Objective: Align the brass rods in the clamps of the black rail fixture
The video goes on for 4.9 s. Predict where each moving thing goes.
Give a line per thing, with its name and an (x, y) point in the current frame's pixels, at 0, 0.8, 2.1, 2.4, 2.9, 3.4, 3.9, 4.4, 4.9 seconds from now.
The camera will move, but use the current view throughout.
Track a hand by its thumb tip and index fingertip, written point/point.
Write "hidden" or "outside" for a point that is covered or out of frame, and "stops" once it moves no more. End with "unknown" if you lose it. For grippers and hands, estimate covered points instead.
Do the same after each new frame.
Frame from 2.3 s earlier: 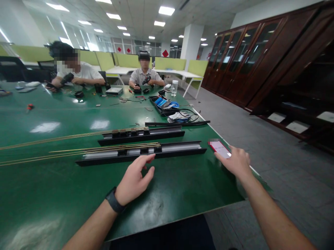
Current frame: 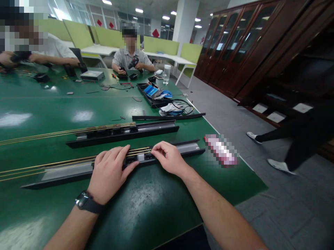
bunch of thin brass rods: (76, 160) (55, 166) (51, 167) stops
left hand: (136, 162)/(130, 147) (135, 162)/(128, 147) (135, 161)/(129, 148) (135, 161)/(128, 148) (135, 161)/(128, 148) (135, 161)/(128, 147) (135, 162)/(130, 145) (133, 162)/(127, 151) (131, 162)/(130, 154)
right hand: (152, 152)/(152, 153) (155, 149)/(156, 154) (152, 149)/(155, 155) (152, 149)/(155, 156) stops

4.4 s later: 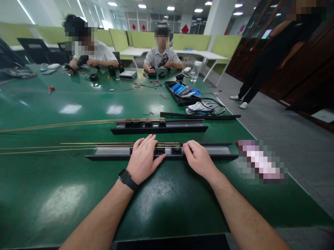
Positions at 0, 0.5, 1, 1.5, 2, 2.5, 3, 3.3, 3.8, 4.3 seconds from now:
right hand: (184, 144)/(187, 153) (184, 144)/(187, 153) (185, 145)/(183, 147) (183, 148)/(179, 143) (183, 148)/(184, 146) (185, 147)/(185, 150) (185, 145)/(186, 151) (187, 143)/(186, 149) (186, 143)/(188, 150) (186, 142)/(190, 150)

